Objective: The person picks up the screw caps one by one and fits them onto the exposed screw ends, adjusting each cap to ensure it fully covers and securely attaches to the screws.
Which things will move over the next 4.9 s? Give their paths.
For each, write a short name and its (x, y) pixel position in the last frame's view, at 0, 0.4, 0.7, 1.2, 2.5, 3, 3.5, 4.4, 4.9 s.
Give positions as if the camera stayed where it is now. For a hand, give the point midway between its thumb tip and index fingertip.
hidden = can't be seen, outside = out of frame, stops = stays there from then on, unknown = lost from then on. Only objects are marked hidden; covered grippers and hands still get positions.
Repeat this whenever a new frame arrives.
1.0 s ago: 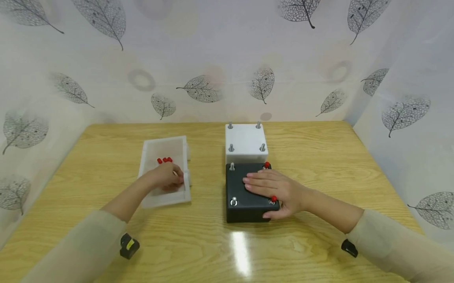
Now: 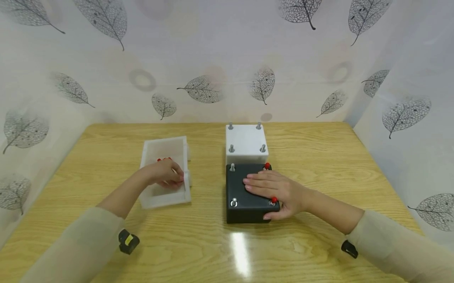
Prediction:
red screw cap: (182, 179) (181, 176) (179, 172) (177, 169) (203, 160) (219, 159) (229, 160) (234, 164) (234, 166)
left hand: (182, 181) (180, 176) (178, 173) (176, 170) (204, 160) (219, 158) (230, 160) (235, 165) (234, 167)

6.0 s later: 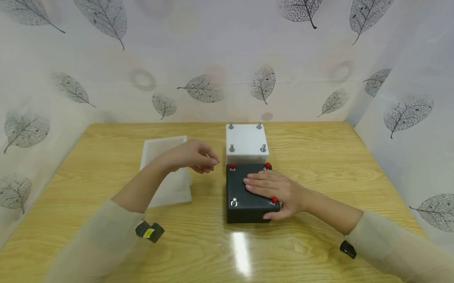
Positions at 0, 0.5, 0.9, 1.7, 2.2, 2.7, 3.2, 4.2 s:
left hand: (216, 165) (197, 164) (185, 166) (171, 181) (171, 189) (174, 192) (176, 191) (181, 188)

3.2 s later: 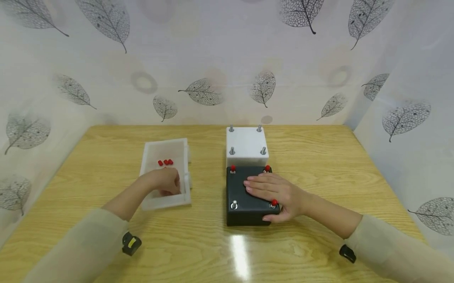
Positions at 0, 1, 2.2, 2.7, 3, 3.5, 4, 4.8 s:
red screw cap: hidden hidden (178, 179) (182, 179) (188, 181) (199, 186) (211, 193) (231, 200)
left hand: (176, 193) (181, 190) (177, 180) (180, 179) (186, 181) (198, 186) (210, 193) (231, 200)

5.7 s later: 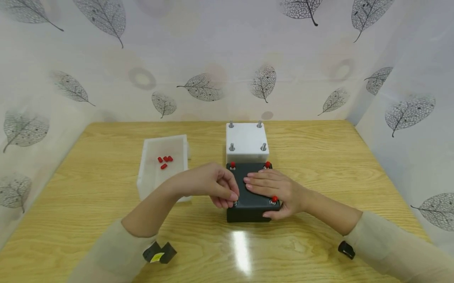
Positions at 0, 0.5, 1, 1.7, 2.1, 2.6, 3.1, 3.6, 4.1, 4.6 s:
black box with four screws: (253, 193) (253, 193) (253, 193) (253, 193) (253, 193) (252, 192) (252, 192) (253, 192) (262, 194) (274, 194)
red screw cap: (233, 164) (233, 164) (233, 164) (233, 164) (233, 164) (233, 165) (233, 165) (234, 164) (243, 166) (255, 166)
red screw cap: (236, 200) (235, 201) (235, 199) (234, 199) (234, 199) (234, 199) (235, 199) (237, 199) (247, 201) (260, 202)
left hand: (236, 200) (236, 201) (232, 196) (225, 181) (228, 181) (231, 182) (231, 182) (233, 182) (242, 184) (254, 185)
right hand: (255, 203) (255, 203) (269, 205) (279, 173) (270, 178) (266, 183) (266, 183) (268, 183) (276, 184) (287, 185)

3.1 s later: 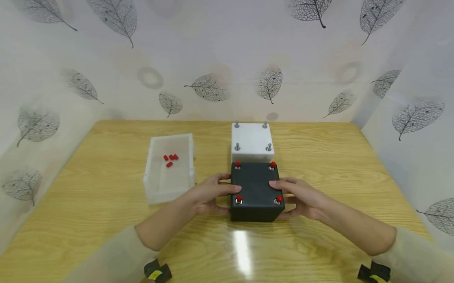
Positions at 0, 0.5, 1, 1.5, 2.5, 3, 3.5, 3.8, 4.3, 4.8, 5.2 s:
black box with four screws: (257, 192) (258, 192) (267, 194) (279, 194) (306, 192) (323, 193) (340, 192) (345, 188) (347, 179) (343, 169) (337, 162)
red screw cap: (238, 164) (240, 164) (249, 166) (261, 166) (289, 164) (305, 166) (323, 163) (330, 160) (332, 151) (328, 142) (323, 135)
red screw cap: (240, 198) (242, 198) (252, 201) (264, 201) (296, 199) (315, 200) (333, 195) (340, 191) (341, 179) (336, 168) (331, 159)
left hand: (236, 181) (238, 182) (247, 183) (259, 184) (285, 183) (302, 186) (319, 182) (325, 177) (327, 168) (323, 159) (318, 151)
right hand: (271, 183) (272, 183) (281, 184) (292, 186) (321, 184) (338, 185) (357, 184) (364, 180) (363, 171) (360, 159) (353, 151)

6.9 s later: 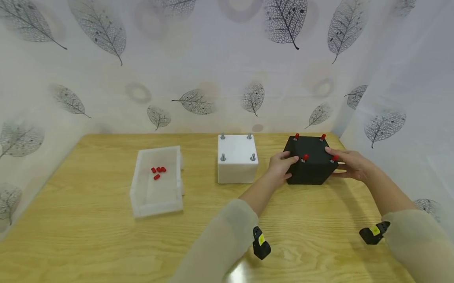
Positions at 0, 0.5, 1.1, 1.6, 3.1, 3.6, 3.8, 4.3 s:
left hand: (295, 154) (293, 161) (290, 173) (285, 184) (229, 190) (210, 174) (205, 165) (210, 154)
right hand: (326, 151) (333, 157) (338, 170) (326, 182) (281, 177) (274, 169) (271, 164) (264, 155)

